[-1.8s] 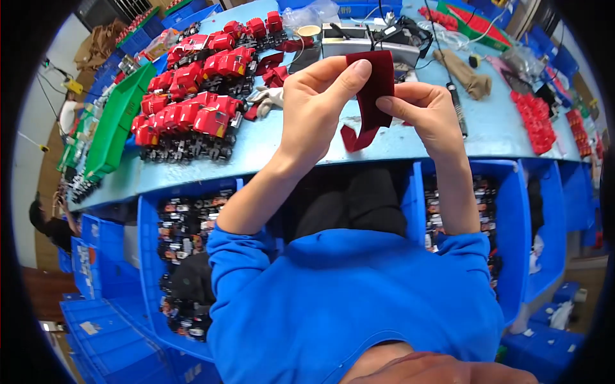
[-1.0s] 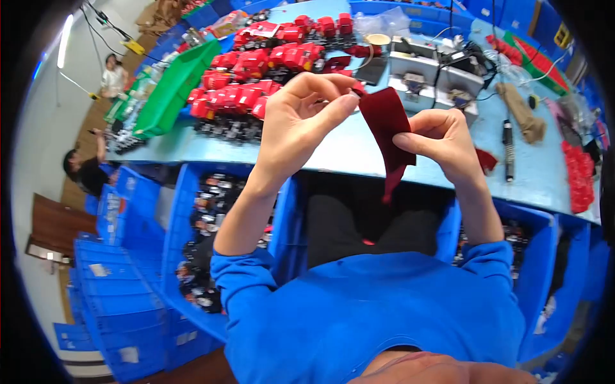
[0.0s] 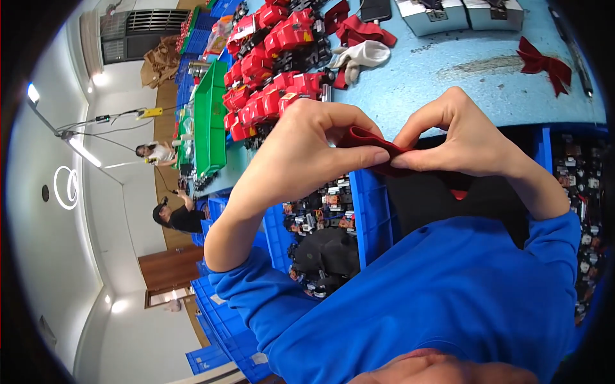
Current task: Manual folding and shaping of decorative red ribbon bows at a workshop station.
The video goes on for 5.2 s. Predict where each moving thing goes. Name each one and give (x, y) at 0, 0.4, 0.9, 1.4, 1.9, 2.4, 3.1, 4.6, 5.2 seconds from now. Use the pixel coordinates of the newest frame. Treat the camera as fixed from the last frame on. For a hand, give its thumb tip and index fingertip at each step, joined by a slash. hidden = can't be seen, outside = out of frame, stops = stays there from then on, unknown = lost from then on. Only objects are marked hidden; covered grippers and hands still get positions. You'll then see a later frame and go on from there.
dark red velvet ribbon: (389, 154) (362, 189) (369, 224) (369, 232) (372, 215) (367, 217) (368, 220) (365, 140) (377, 115)
left hand: (378, 163)/(373, 144) (332, 197)/(340, 180) (339, 228)/(350, 208) (325, 250)/(343, 232) (326, 244)/(342, 226) (330, 239)/(345, 219) (332, 240)/(344, 221) (351, 149)/(343, 136) (356, 115)/(350, 104)
right hand: (405, 161)/(401, 155) (380, 178)/(363, 172) (384, 235)/(356, 214) (375, 201)/(358, 210) (391, 224)/(347, 187) (382, 209)/(362, 195) (385, 217)/(368, 203) (394, 136)/(370, 125) (393, 103)/(376, 95)

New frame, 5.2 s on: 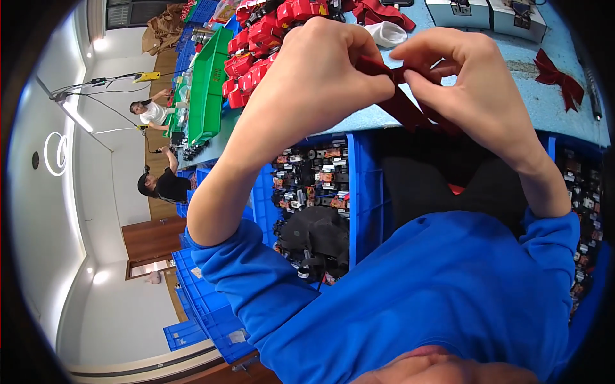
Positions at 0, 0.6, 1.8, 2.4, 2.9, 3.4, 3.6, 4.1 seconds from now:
dark red velvet ribbon: (398, 84) (409, 79) (424, 94) (439, 83) (440, 71) (458, 119) (461, 134) (448, 129)
left hand: (376, 82)/(369, 71) (392, 72)/(378, 71) (410, 70)/(390, 88) (419, 71)/(397, 88) (410, 56)/(420, 64) (416, 96)/(426, 100) (437, 119)/(438, 124) (422, 123)/(421, 113)
right hand: (417, 75)/(400, 64) (431, 77)/(417, 59) (427, 60)/(421, 35) (443, 48)/(430, 51) (455, 95)/(465, 92) (443, 151)/(441, 129) (440, 167)/(429, 138) (441, 158)/(434, 149)

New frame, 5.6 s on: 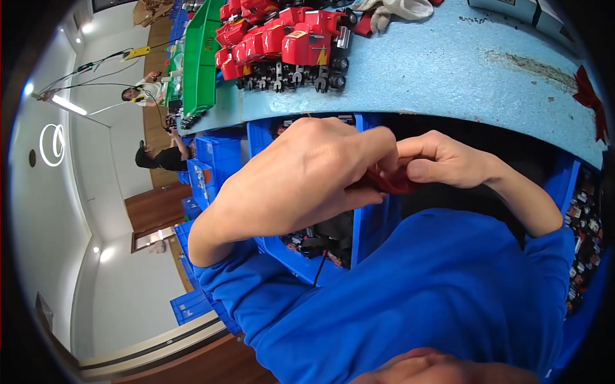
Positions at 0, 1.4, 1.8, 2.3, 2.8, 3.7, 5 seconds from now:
dark red velvet ribbon: (392, 180) (413, 216) (406, 181) (408, 133) (406, 114) (437, 68) (434, 28)
left hand: (372, 200)/(386, 173) (387, 244)/(390, 218) (393, 198)/(386, 179) (393, 143)/(374, 125) (389, 100)/(364, 91) (414, 60)/(391, 49) (392, 7)/(398, 7)
right hand: (402, 171)/(376, 171) (427, 207)/(416, 193) (418, 190)/(427, 179) (421, 146)/(417, 134) (426, 123)/(419, 112) (463, 50)/(464, 45) (469, 114)/(480, 66)

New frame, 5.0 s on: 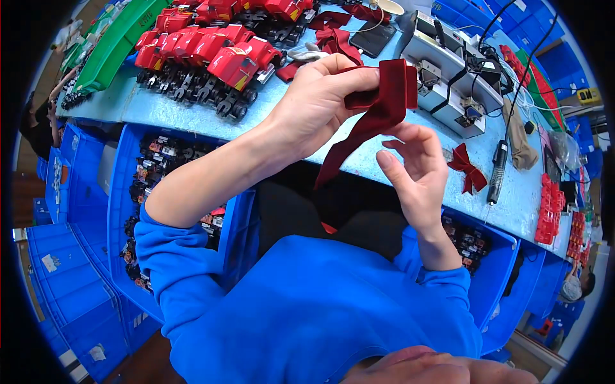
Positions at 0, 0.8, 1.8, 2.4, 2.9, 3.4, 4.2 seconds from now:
dark red velvet ribbon: (389, 96) (393, 174) (389, 168) (400, 139) (412, 147) (415, 154) (429, 139)
left hand: (373, 71)/(372, 73) (383, 153)/(360, 142) (373, 145)/(377, 143) (391, 117)/(399, 109) (396, 136)/(407, 125) (400, 140)/(411, 126) (398, 169)/(409, 142)
right hand: (379, 159)/(396, 130) (360, 191)/(342, 183) (401, 263)/(392, 247) (426, 148)/(424, 110) (414, 158)/(409, 125) (407, 158)/(412, 135) (422, 150)/(428, 125)

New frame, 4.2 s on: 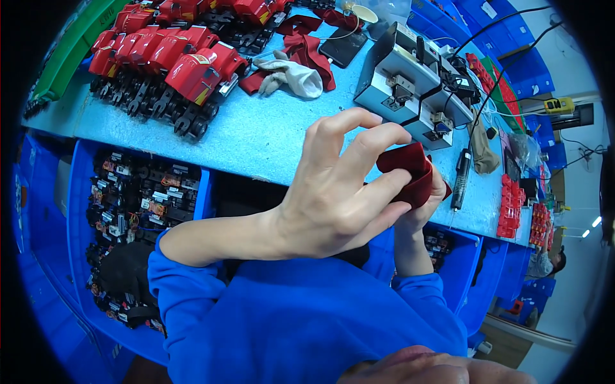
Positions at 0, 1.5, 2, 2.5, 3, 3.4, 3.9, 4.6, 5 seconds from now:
dark red velvet ribbon: (413, 173) (397, 159) (371, 171) (368, 179) (374, 161) (375, 153) (367, 157) stops
left hand: (383, 205)/(400, 183) (379, 192)/(384, 180) (359, 155)/(366, 154) (352, 182)/(358, 171) (365, 169)/(366, 158) (374, 167)/(369, 150) (366, 167)/(361, 159) (365, 166)/(362, 157) (367, 172)/(366, 160)
right hand: (403, 181)/(409, 154) (398, 150)/(398, 132) (375, 174)/(362, 163) (368, 181)/(355, 173) (373, 164)/(366, 147) (370, 157)/(367, 140) (371, 174)/(381, 162) (379, 175)/(374, 174) (367, 173)/(367, 160)

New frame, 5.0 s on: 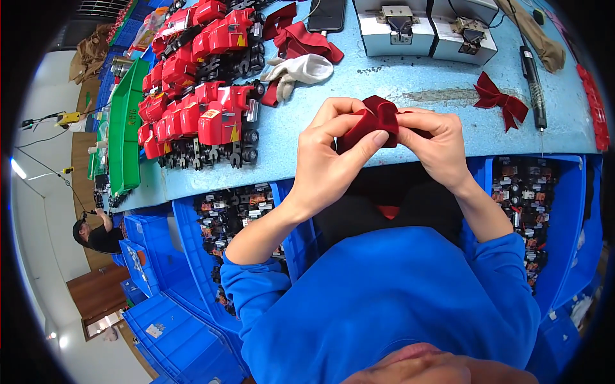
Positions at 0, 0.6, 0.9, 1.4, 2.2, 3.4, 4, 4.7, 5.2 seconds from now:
dark red velvet ribbon: (380, 120) (400, 125) (402, 123) (410, 132) (408, 155) (393, 141) (386, 143) (389, 153) (390, 153)
left hand: (380, 138)/(378, 124) (387, 157)/(391, 141) (386, 160)/(390, 143) (381, 144)/(369, 122) (387, 158)/(392, 121) (387, 149)/(382, 139) (376, 144)/(376, 138) (381, 149)/(382, 144) (375, 137)/(383, 135)
right hand: (393, 133)/(386, 120) (407, 138)/(403, 127) (414, 135)/(411, 124) (424, 139)/(425, 120) (418, 162)/(420, 145) (400, 155)/(398, 138) (402, 147)/(396, 142) (402, 150)/(404, 152) (406, 145)/(411, 149)

